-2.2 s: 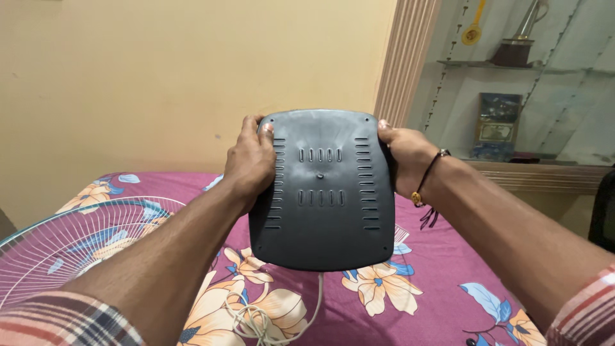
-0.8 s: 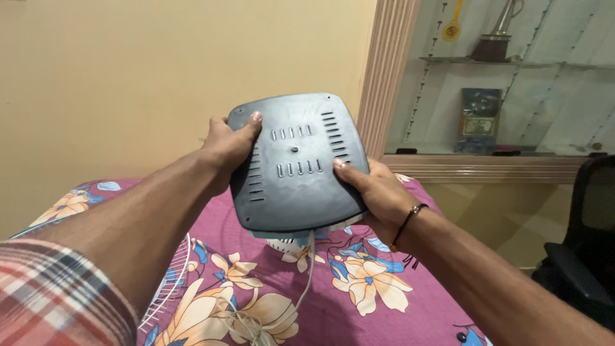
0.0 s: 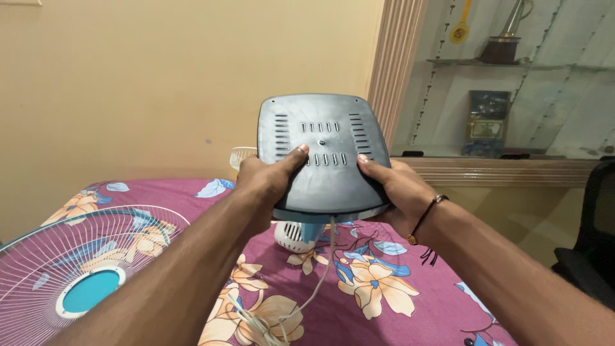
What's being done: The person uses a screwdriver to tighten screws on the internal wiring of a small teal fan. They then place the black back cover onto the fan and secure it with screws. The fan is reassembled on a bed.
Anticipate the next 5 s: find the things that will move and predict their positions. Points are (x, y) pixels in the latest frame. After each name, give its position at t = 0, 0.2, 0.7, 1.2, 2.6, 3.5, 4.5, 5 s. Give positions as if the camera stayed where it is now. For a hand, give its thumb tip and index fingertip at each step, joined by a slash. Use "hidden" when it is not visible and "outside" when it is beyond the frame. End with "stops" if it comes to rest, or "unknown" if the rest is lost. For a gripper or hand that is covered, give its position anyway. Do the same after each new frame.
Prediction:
teal table fan with black base: (322, 161) (319, 161) (317, 163) (325, 170) (346, 277) (318, 282) (315, 292) (315, 292)
left hand: (308, 150)/(301, 165) (307, 146)/(295, 162) (301, 142)/(293, 165) (318, 158)/(283, 173) outside/(296, 334) outside outside outside
right hand: (364, 156)/(349, 168) (356, 157)/(343, 169) (344, 177)/(339, 175) (354, 192)/(347, 186) outside/(396, 325) outside outside outside

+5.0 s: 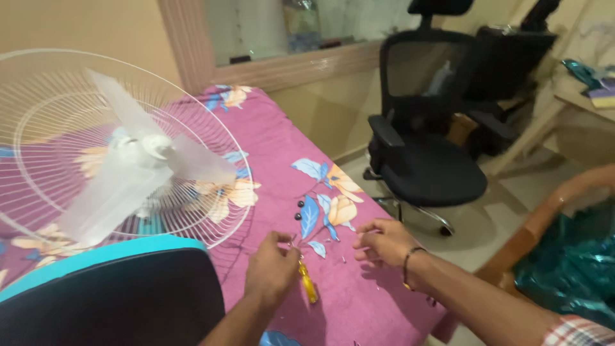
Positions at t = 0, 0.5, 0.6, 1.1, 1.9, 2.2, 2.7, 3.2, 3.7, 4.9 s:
small black rubber foot: (298, 216) (298, 216) (298, 216) (298, 216) hidden hidden (306, 230) (300, 205) (303, 164) (313, 111)
small silver screw: hidden hidden hidden hidden hidden hidden hidden (348, 224) (321, 145) (335, 109)
left hand: (296, 249)/(288, 239) (293, 234)/(282, 226) (291, 227)/(280, 220) (310, 209)/(300, 198) (312, 227)/(312, 227) (309, 224)/(309, 212) (318, 230)/(315, 225) (313, 201)/(306, 198) (316, 162)/(312, 156) (335, 110)/(334, 103)
right hand: (361, 241)/(359, 235) (353, 253)/(350, 249) (352, 253)/(349, 249) (368, 246)/(362, 243) (371, 245)/(375, 251) (371, 246)/(375, 251) (370, 243)/(374, 248) (352, 224)/(348, 222) (330, 146)/(327, 146) (341, 108)/(339, 107)

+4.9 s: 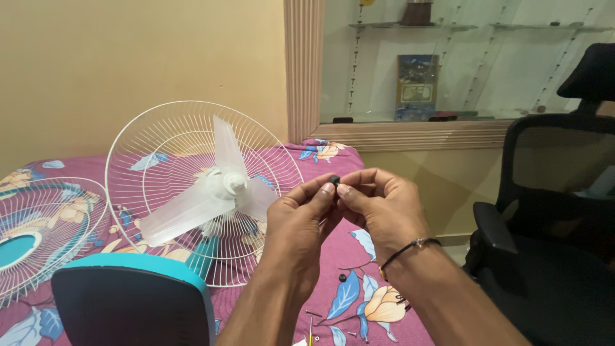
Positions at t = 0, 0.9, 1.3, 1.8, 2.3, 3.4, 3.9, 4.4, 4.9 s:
teal table fan with black base: (197, 253) (197, 253) (197, 253) (197, 253) (197, 253) (197, 253) (195, 264) (192, 253) (193, 235)
small black rubber foot: (334, 181) (368, 174) (365, 170) (370, 156) (356, 160) (227, 208) (205, 248) (183, 260) (181, 188)
small silver screw: (336, 185) (355, 176) (364, 171) hidden hidden hidden hidden hidden hidden
left hand: (330, 187)/(337, 180) (359, 177)/(367, 171) (356, 170)/(365, 164) (358, 146)/(366, 145) (353, 148)/(345, 164) (76, 185)/(76, 170) (64, 289)/(81, 230) (65, 294)/(98, 276) (74, 207)/(110, 216)
right hand: (342, 186)/(343, 184) (372, 179)/(371, 174) (367, 172)/(364, 171) (368, 159)/(372, 160) (360, 161)/(357, 158) (239, 212)/(238, 215) (209, 252)/(218, 252) (189, 262)/(194, 266) (191, 192)/(197, 192)

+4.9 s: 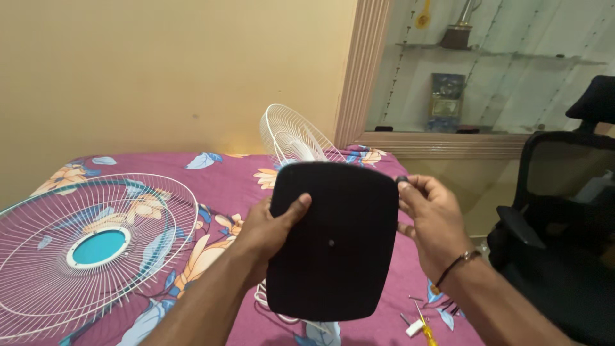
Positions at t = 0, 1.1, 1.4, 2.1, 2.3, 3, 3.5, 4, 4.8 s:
teal table fan with black base: (330, 226) (340, 169) (331, 172) (338, 181) (340, 183) (339, 183) (339, 181) (334, 180) (321, 168)
small black rubber foot: (402, 181) (389, 121) (366, 96) (311, 109) (311, 108) (310, 107) (307, 108) (304, 104) (290, 102)
small silver screw: hidden hidden hidden (310, 107) (310, 106) hidden hidden (303, 103) (290, 101)
left hand: (310, 195)/(311, 206) (327, 114)/(299, 105) (312, 118)/(278, 102) (315, 124)/(302, 117) (317, 124)/(300, 123) (321, 126)/(305, 121) (315, 124)/(291, 87) (309, 109)/(309, 88) (300, 103)/(297, 93)
right hand: (403, 184)/(399, 185) (394, 124)/(392, 123) (368, 102)/(365, 101) (314, 113)/(316, 112) (312, 111)/(314, 111) (311, 107)/(323, 105) (310, 108)/(315, 106) (316, 110)/(320, 100) (435, 234)/(429, 230)

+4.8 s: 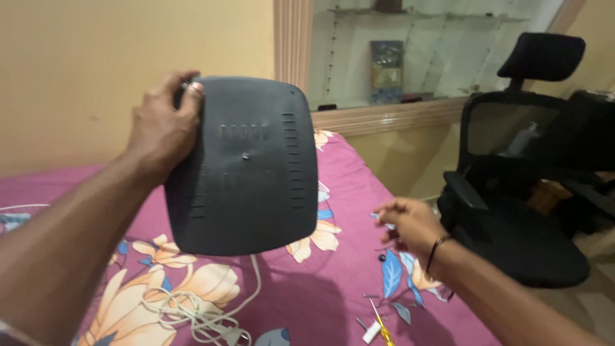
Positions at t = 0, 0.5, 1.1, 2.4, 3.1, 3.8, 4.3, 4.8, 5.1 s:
teal table fan with black base: (244, 165) (240, 162) (242, 167) (247, 176) (251, 176) stops
small silver screw: (184, 85) (185, 87) (186, 91) (182, 91) (188, 92) (166, 88) (165, 90) (176, 93) (169, 88)
yellow screwdriver: (384, 332) (384, 326) (389, 326) (202, 82) (195, 85) (173, 78) (169, 76) (162, 66) (161, 68)
right hand: (383, 219)/(377, 216) (382, 342)/(381, 328) (389, 342)/(388, 329) (235, 85)/(235, 83) (229, 92)/(231, 91) (220, 89)/(221, 80) (209, 78)/(220, 75) (202, 50)/(224, 58) (211, 65)/(221, 76)

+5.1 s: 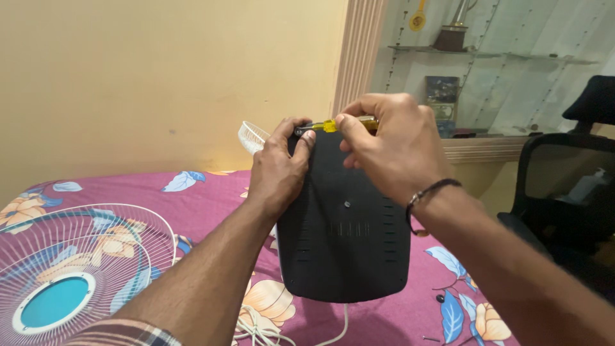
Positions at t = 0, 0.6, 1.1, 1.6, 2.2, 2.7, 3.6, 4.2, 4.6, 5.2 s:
teal table fan with black base: (343, 211) (343, 212) (343, 213) (346, 213) (346, 214) (344, 219) (354, 232) stops
small black rubber foot: (298, 132) (299, 133) (299, 134) (300, 134) (302, 136) (305, 140) (321, 152) (320, 153) (325, 150) (326, 151)
small silver screw: (298, 131) (299, 134) (299, 135) (300, 134) (301, 136) (300, 141) (319, 156) (324, 154) (333, 152) (336, 155)
yellow screwdriver: (334, 126) (341, 135) (339, 136) (330, 123) (335, 115) (329, 114) (351, 136) (346, 144) (370, 151) (380, 158)
left hand: (310, 133)/(305, 123) (310, 135)/(306, 121) (311, 136)/(306, 122) (313, 135)/(307, 122) (314, 136)/(310, 120) (317, 141)/(311, 128) (336, 156)/(328, 143) (338, 155)/(335, 148) (342, 155)/(341, 148) (344, 156)/(344, 150)
right hand: (340, 115)/(340, 122) (352, 127)/(347, 132) (350, 130)/(346, 137) (337, 110)/(350, 109) (327, 116)/(332, 115) (320, 106)/(340, 123) (348, 137)/(351, 133) (359, 130)/(365, 130) (373, 130)/(377, 137) (383, 161)/(379, 157)

